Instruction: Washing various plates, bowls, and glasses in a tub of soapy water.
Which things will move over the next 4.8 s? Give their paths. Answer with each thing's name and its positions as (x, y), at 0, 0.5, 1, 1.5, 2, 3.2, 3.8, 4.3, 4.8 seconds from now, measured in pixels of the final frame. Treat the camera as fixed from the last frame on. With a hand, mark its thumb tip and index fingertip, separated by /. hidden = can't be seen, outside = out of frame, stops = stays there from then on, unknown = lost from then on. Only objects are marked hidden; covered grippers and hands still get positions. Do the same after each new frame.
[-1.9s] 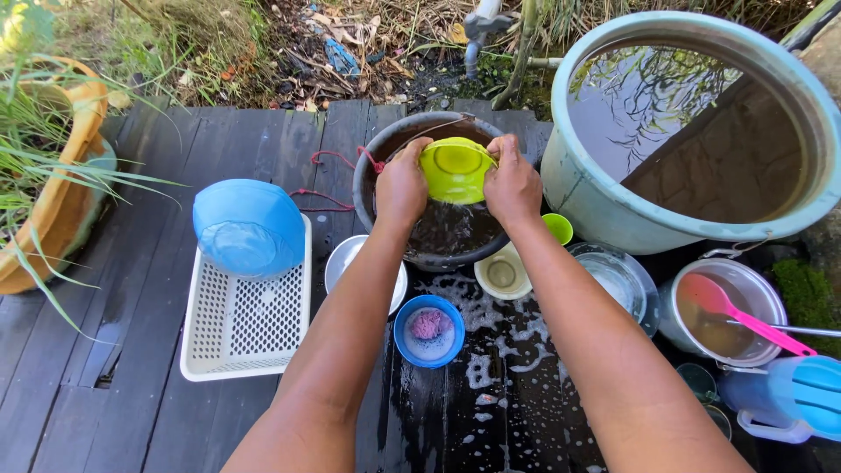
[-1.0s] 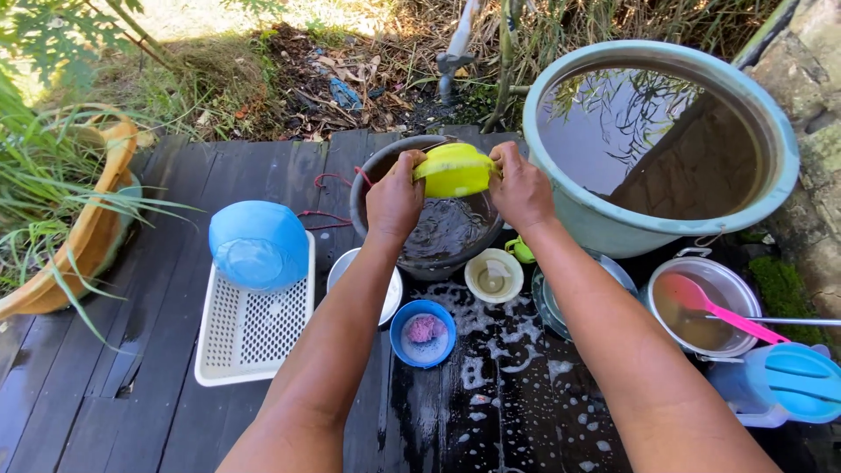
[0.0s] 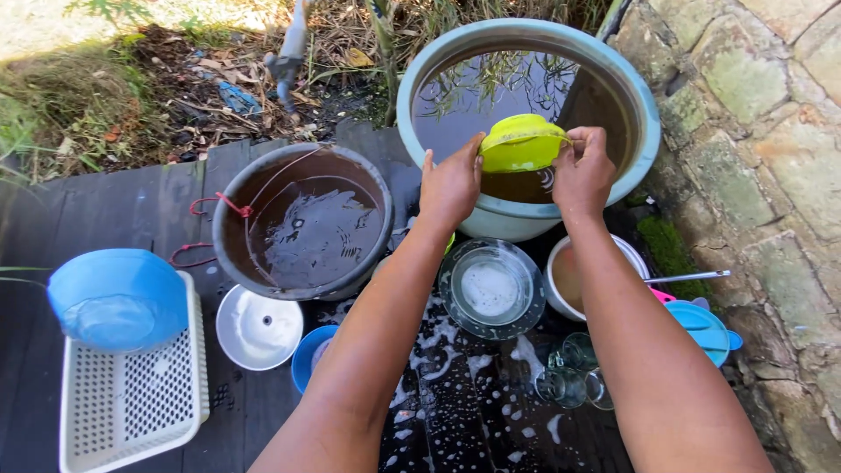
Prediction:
lime green plastic bowl: (522, 143) (516, 164) (504, 168) (515, 159) (518, 153) (514, 142) (517, 137) (500, 128) (452, 140)
left hand: (479, 159)/(481, 135) (467, 164)/(471, 140) (462, 164)/(461, 151) (477, 179)/(484, 169) (494, 160)/(481, 143) (490, 173)/(473, 147) (482, 142)/(490, 143) (460, 149)/(453, 122) (420, 151)/(397, 133)
right hand: (563, 140)/(572, 138) (541, 169)/(558, 137) (532, 178)/(536, 164) (555, 143)/(558, 148) (561, 127)/(550, 140) (544, 157)/(557, 149) (547, 162)/(570, 135) (547, 142)/(551, 128) (493, 157)/(506, 137)

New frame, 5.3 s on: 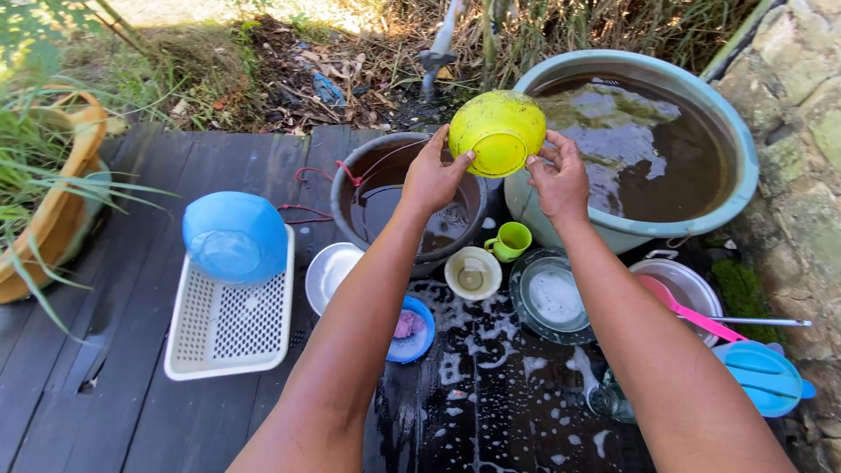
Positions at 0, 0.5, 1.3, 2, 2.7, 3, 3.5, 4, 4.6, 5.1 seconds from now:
lime green plastic bowl: (497, 134) (447, 137) (372, 147) (304, 175) (246, 248) (233, 271) (222, 289) (225, 315) (217, 315) (211, 315)
left hand: (471, 155)/(444, 124) (421, 160)/(392, 129) (345, 173)/(326, 145) (279, 205)/(254, 175) (220, 269)/(205, 258) (207, 295)/(190, 277) (198, 308)/(181, 288) (202, 326)/(183, 331) (195, 325)/(180, 328) (191, 309)/(170, 299)
right hand: (530, 160)/(547, 135) (480, 160)/(497, 133) (406, 167)/(418, 139) (339, 189)/(348, 161) (274, 249)/(289, 229) (256, 270)/(277, 247) (242, 286)/(263, 264) (252, 308)/(264, 289) (241, 328)/(252, 300) (238, 327)/(251, 300)

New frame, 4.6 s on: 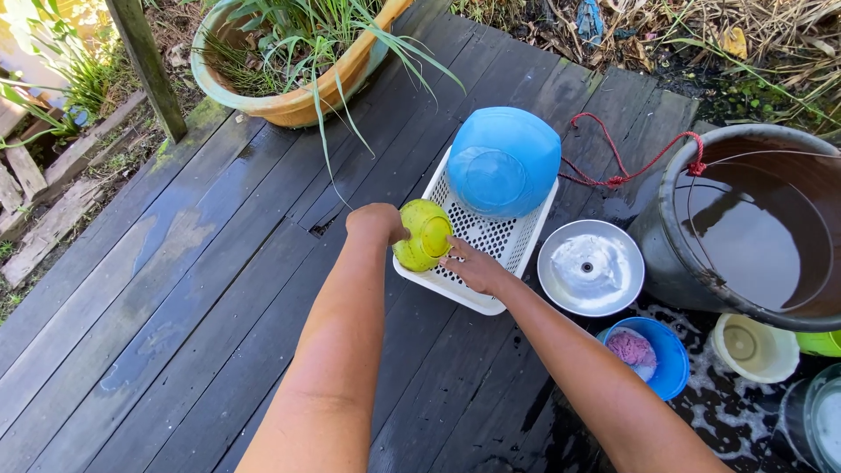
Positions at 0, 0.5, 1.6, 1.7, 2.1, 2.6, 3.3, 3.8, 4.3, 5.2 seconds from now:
lime green plastic bowl: (422, 235) (423, 235) (406, 250) stops
clear glass plate: (828, 420) (828, 420) (828, 420) (828, 420) (828, 420) (828, 420) (827, 418) (812, 416) (810, 415) (826, 441)
left hand: (408, 238)/(391, 233) (414, 223)/(396, 202) (653, 207)/(651, 185) (699, 221)/(700, 198) outside outside (808, 377)/(803, 362) (786, 374)/(796, 351) (776, 371)/(792, 346) (780, 411)/(775, 381)
right hand: (441, 260)/(452, 234) (443, 261)/(454, 236) (666, 243)/(680, 215) (714, 260)/(729, 229) outside outside outside outside outside outside

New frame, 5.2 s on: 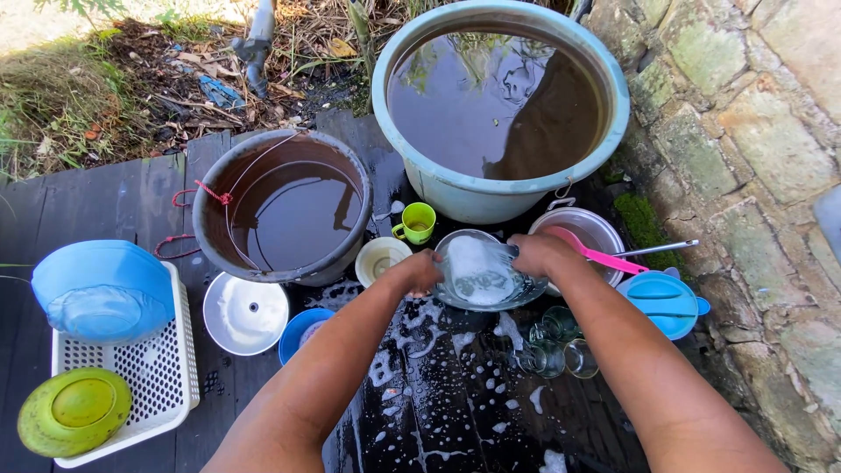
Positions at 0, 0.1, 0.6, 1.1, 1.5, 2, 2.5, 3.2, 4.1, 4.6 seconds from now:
clear glass plate: (484, 275) (485, 278) (480, 290) (461, 270) (439, 258) (357, 212) (291, 183) (296, 190) (313, 212) (321, 213)
left hand: (443, 281)/(439, 262) (449, 283)/(447, 269) (441, 281)/(436, 287) (401, 264)/(411, 238) (374, 255)/(380, 226) (292, 208)/(292, 195) (251, 203)/(235, 196) (254, 190)/(248, 186) (286, 201)/(288, 195) (286, 206)/(291, 201)
right hand: (521, 264)/(509, 242) (522, 268)/(512, 248) (516, 278)/(515, 276) (489, 264)/(495, 249) (472, 245)/(473, 229) (410, 199)/(398, 193) (336, 186)/(335, 172) (335, 178)/(338, 166) (332, 195)/(326, 188) (333, 197)/(337, 175)

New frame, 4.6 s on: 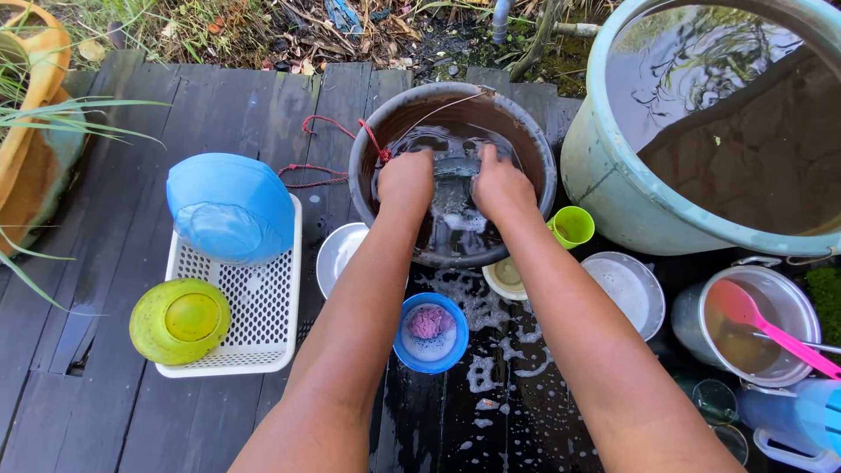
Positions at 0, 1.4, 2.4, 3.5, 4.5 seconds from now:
clear glass plate: (456, 191) (451, 192) (454, 178) (457, 176) (456, 168)
left hand: (419, 172)/(424, 166) (432, 181)/(446, 168) (443, 163)/(447, 151) (446, 151)/(440, 140) (430, 154)/(408, 138)
right hand: (477, 176)/(488, 151) (460, 177)/(464, 170) (473, 160)/(482, 139) (480, 146)/(495, 130) (485, 156)/(513, 97)

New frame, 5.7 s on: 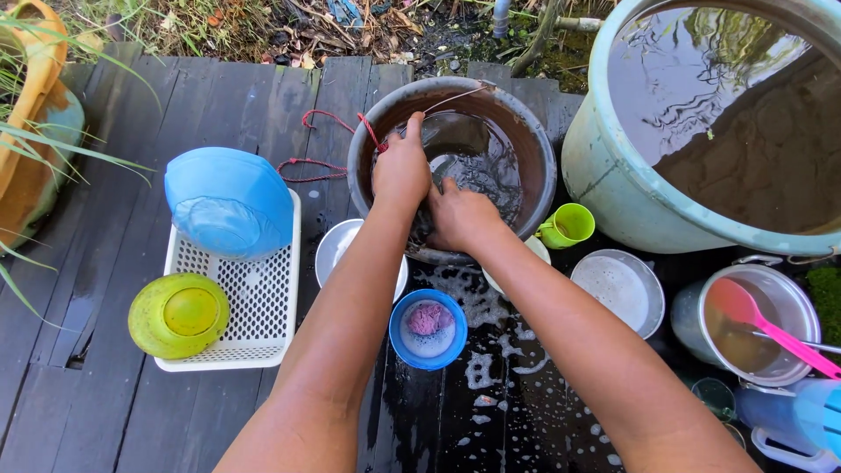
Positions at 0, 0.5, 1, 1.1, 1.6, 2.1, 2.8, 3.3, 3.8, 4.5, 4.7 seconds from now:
left hand: (413, 158)/(418, 112) (435, 171)/(426, 152) (442, 198)/(420, 187) (445, 204)/(426, 199) (431, 206)/(425, 198) (448, 195)/(430, 178) (475, 149)/(438, 160) (453, 119)/(424, 151) (463, 131)/(440, 155) (469, 136)/(448, 157) (455, 125)/(439, 153)
right hand: (434, 242)/(430, 186) (469, 223)/(446, 207) (457, 218)/(447, 201) (460, 226)/(446, 198) (461, 234)/(451, 208) (465, 221)/(443, 196) (463, 168)/(482, 162) (503, 105)/(503, 130) (475, 122)/(480, 138) (475, 122)/(482, 142) (494, 116)/(496, 149)

